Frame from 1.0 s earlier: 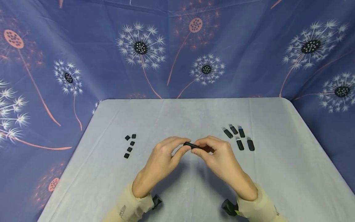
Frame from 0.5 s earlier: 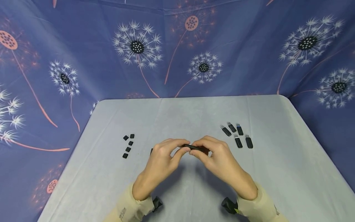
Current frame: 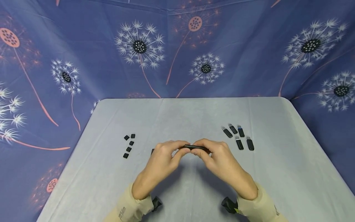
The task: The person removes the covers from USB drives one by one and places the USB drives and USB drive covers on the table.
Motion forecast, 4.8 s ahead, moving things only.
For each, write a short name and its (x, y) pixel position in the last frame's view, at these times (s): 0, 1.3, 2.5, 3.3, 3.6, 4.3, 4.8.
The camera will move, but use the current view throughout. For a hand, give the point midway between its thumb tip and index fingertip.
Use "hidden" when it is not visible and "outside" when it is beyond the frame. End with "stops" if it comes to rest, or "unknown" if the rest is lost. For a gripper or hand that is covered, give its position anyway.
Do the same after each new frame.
black USB drive: (199, 148) (196, 150) (221, 147) (222, 146) (224, 144) (233, 141) (241, 138)
black USB cover: (186, 147) (186, 149) hidden (154, 142) (152, 143) (144, 145) (138, 149)
right hand: (194, 152) (194, 154) (221, 151) (224, 148) (226, 146) (236, 142) (244, 139)

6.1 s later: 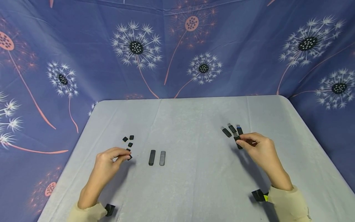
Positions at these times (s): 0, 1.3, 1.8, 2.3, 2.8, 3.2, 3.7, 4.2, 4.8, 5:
black USB drive: (238, 139) (236, 140) (235, 141) (234, 142) stops
black USB cover: (130, 158) (124, 162) (123, 163) (123, 163) (123, 163) (123, 163) (121, 164) stops
left hand: (132, 156) (126, 160) (125, 161) (125, 162) (125, 162) stops
right hand: (243, 140) (241, 140) (240, 142) (239, 143) (239, 143) (239, 144) (238, 144) stops

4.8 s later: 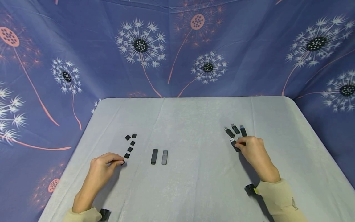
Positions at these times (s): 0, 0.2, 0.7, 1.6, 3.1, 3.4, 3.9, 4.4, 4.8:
black USB cover: (123, 163) (123, 163) (121, 165) (122, 163) (121, 158) stops
left hand: (125, 162) (125, 162) (124, 164) (125, 163) (124, 155) (124, 154) (123, 153) (121, 152) (125, 150)
right hand: (240, 146) (240, 146) (239, 146) (240, 145) (242, 145) (243, 144) (244, 144) (240, 144) (233, 146)

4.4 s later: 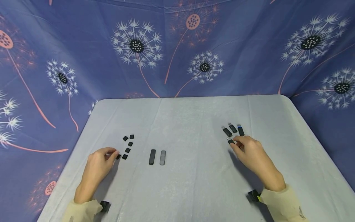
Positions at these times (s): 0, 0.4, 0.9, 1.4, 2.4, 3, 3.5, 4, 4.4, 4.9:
gray USB drive: (163, 160) (163, 160) (163, 160) (163, 160) (163, 160) (163, 160) (163, 160) (162, 158) (165, 159) (173, 156)
left hand: (119, 152) (122, 150) (133, 145) (149, 147) (167, 146) (166, 142) (157, 145) (148, 142) (153, 143) (163, 140)
right hand: (237, 143) (230, 145) (226, 144) (220, 142) (197, 148) (179, 149) (171, 158) (165, 161) (169, 162) (176, 159)

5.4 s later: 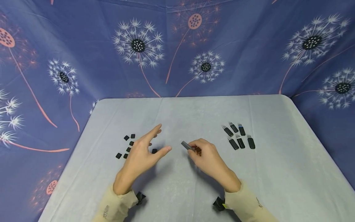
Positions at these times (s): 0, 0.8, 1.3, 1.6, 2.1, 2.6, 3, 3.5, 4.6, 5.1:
gray USB drive: (189, 148) (193, 143) (192, 142) (191, 142) (192, 142) (195, 142) (197, 146) (197, 147) (196, 150) (198, 150)
left hand: (169, 137) (181, 135) (187, 138) (190, 140) (191, 142) (193, 145) (194, 144) (194, 146) stops
right hand: (191, 151) (196, 145) (194, 144) (194, 144) (194, 144) (195, 145) (195, 148) (192, 149) (194, 153) (196, 155)

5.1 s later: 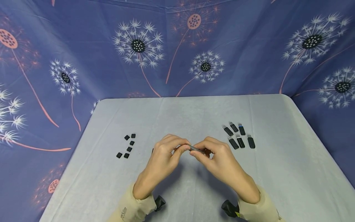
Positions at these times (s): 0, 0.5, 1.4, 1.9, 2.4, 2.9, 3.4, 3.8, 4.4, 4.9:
gray USB drive: (196, 149) (197, 149) (198, 149) (217, 147) (221, 146) (230, 143) (237, 139) (242, 138) (251, 135) (254, 132)
gray USB cover: (189, 146) (190, 146) (190, 146) (160, 131) (165, 136) (156, 139) (135, 139) (127, 141) (122, 147) (123, 148)
left hand: (194, 147) (195, 148) (196, 149) (166, 133) (169, 137) (157, 140) (138, 138) (130, 140) (125, 146) (124, 146)
right hand: (195, 154) (196, 154) (197, 154) (218, 151) (223, 149) (232, 146) (241, 141) (245, 139) (256, 136) (261, 132)

